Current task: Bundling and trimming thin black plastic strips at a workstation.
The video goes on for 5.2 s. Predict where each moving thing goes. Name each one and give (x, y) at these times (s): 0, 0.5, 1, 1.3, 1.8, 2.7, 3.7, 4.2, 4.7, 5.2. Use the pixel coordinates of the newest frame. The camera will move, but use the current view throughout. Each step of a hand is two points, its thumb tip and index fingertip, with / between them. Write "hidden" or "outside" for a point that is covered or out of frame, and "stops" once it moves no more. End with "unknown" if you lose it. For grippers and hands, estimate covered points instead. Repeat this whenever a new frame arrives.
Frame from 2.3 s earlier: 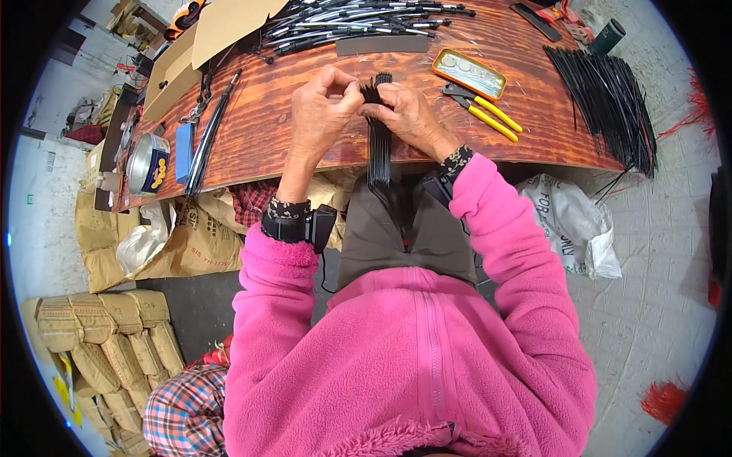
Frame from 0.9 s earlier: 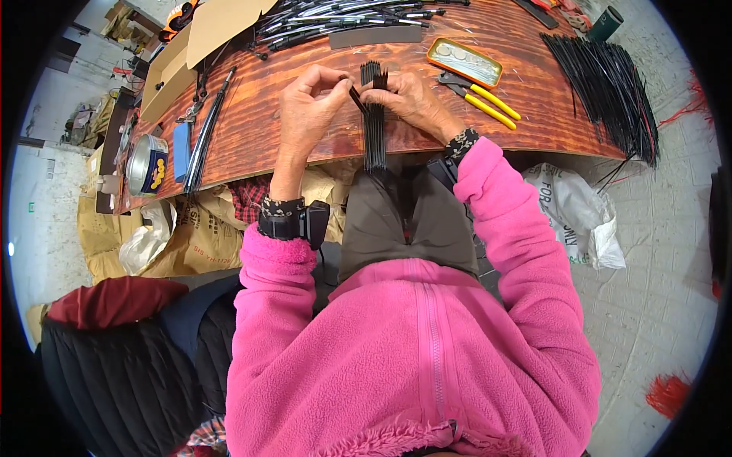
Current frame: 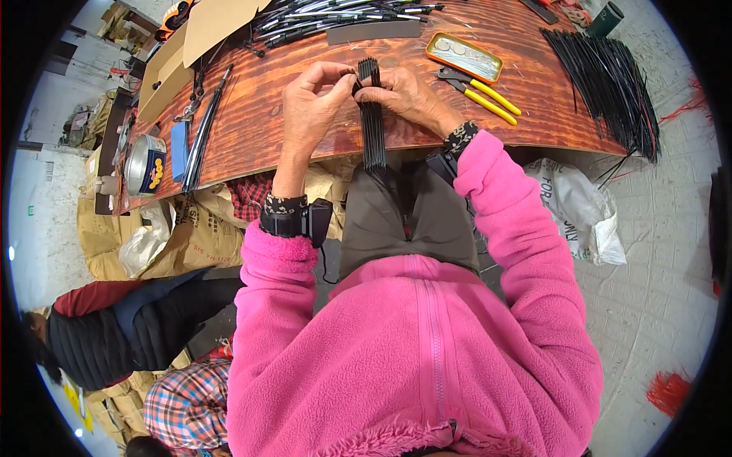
left hand: (352, 78)/(352, 70) (348, 76)/(347, 69) (360, 81)/(361, 69) (367, 86)/(370, 71) (367, 84)/(368, 77) (368, 75)/(369, 65) (366, 88)/(371, 76) (370, 90)/(375, 79) stops
right hand: (363, 94)/(361, 92) (366, 92)/(363, 89) (364, 97)/(364, 91) (367, 101)/(374, 91) (367, 105)/(374, 94) (375, 91)/(372, 87) (371, 102)/(369, 95) (373, 105)/(370, 100) (375, 108)/(373, 106) (378, 92)/(364, 46)

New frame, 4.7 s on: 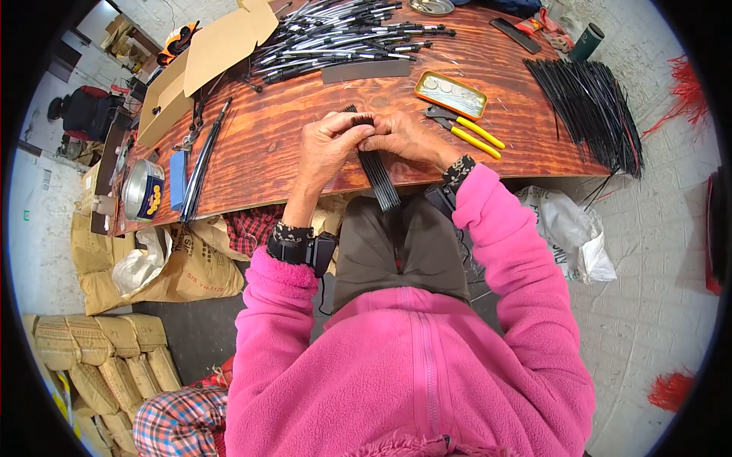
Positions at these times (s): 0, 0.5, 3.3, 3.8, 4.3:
right hand: (366, 147)/(364, 145) (370, 134)/(357, 91) (451, 94)/(454, 95) (450, 91)/(450, 90) (416, 112)/(397, 110)

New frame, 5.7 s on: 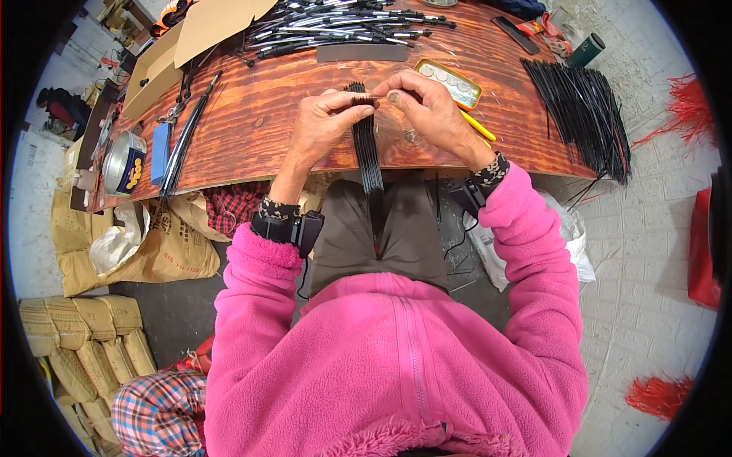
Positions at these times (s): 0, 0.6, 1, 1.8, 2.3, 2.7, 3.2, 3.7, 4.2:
thin metal wire pin: (376, 98) (372, 98) (368, 88) (362, 72) hidden hidden hidden hidden hidden
left hand: (365, 109)/(369, 100) (367, 111)/(369, 106) (374, 122)/(380, 120) (378, 118)/(386, 120) (380, 117)/(388, 118) (379, 118)/(386, 117) stops
right hand: (390, 96)/(382, 92) (381, 96)/(372, 88) (369, 90)/(364, 82) (401, 69)/(397, 58) (396, 191)/(393, 180) (380, 211)/(382, 196) (361, 183)/(363, 167) (305, 169)/(312, 152) (304, 175)/(306, 161)

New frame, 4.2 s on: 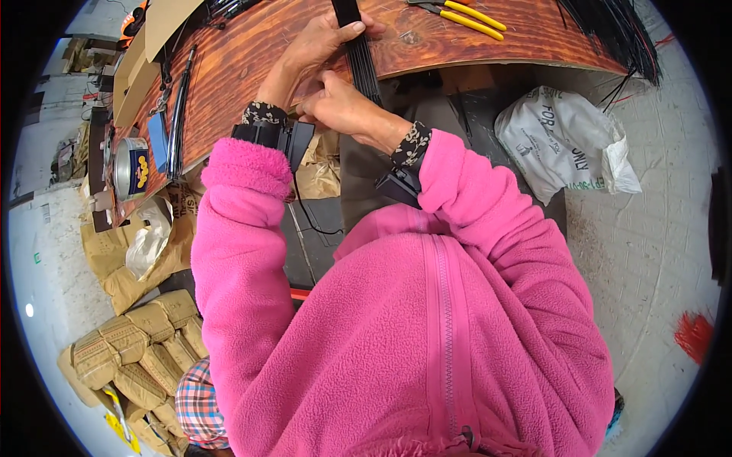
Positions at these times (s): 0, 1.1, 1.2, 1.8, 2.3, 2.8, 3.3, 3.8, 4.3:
bundle of thin black strips: (358, 51) (363, 49) (363, 49) (361, 51) (347, 52) (343, 80) (348, 67) (351, 107) (361, 140)
thin metal wire pin: hidden hidden hidden outside outside (306, 19) (319, 1) (291, 77) (323, 151)
left hand: (364, 25)/(372, 23) (370, 26)/(378, 25) (369, 25)/(377, 23) (367, 29)/(375, 27) (355, 32)/(365, 35) (352, 54)/(363, 65) (353, 83)/(382, 56) (372, 123)/(374, 84) (375, 136)/(383, 112)
right hand: (301, 108)/(301, 95) (317, 69)/(311, 70) (317, 70)/(312, 71) (405, 102)/(407, 103) (358, 121)/(352, 123) (349, 145)/(343, 146) (352, 128)/(339, 134) (359, 161)/(350, 161) (377, 196)/(370, 183)

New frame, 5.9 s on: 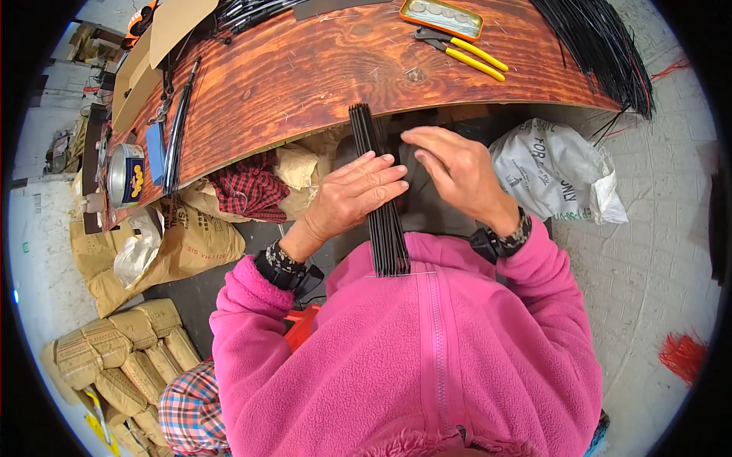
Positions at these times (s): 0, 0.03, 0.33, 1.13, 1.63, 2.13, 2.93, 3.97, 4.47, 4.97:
thin metal wire pin: (406, 274) (406, 274) (400, 269) hidden hidden hidden (394, 264) (394, 262) hidden hidden
thin metal wire pin: hidden hidden hidden hidden hidden hidden (386, 86) (379, 104) (371, 105) (367, 106)
right hand: (422, 168)/(411, 143) (420, 164)/(408, 139) (387, 142)/(361, 121) (427, 61)/(409, 48) (442, 12)/(445, 10) (441, 12)/(442, 12) (416, 86)/(402, 81) (415, 106)/(394, 99) (407, 111)/(383, 101) (401, 114)/(382, 103)

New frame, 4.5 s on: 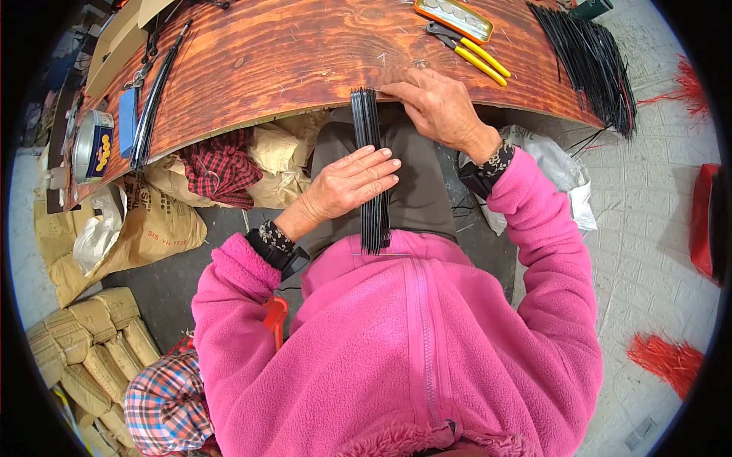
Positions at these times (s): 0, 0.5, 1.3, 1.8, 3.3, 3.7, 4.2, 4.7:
right hand: (409, 101)/(387, 87) (403, 103)/(385, 89) (402, 102)/(373, 83) (405, 103)/(376, 84) (410, 103)/(387, 87) stops

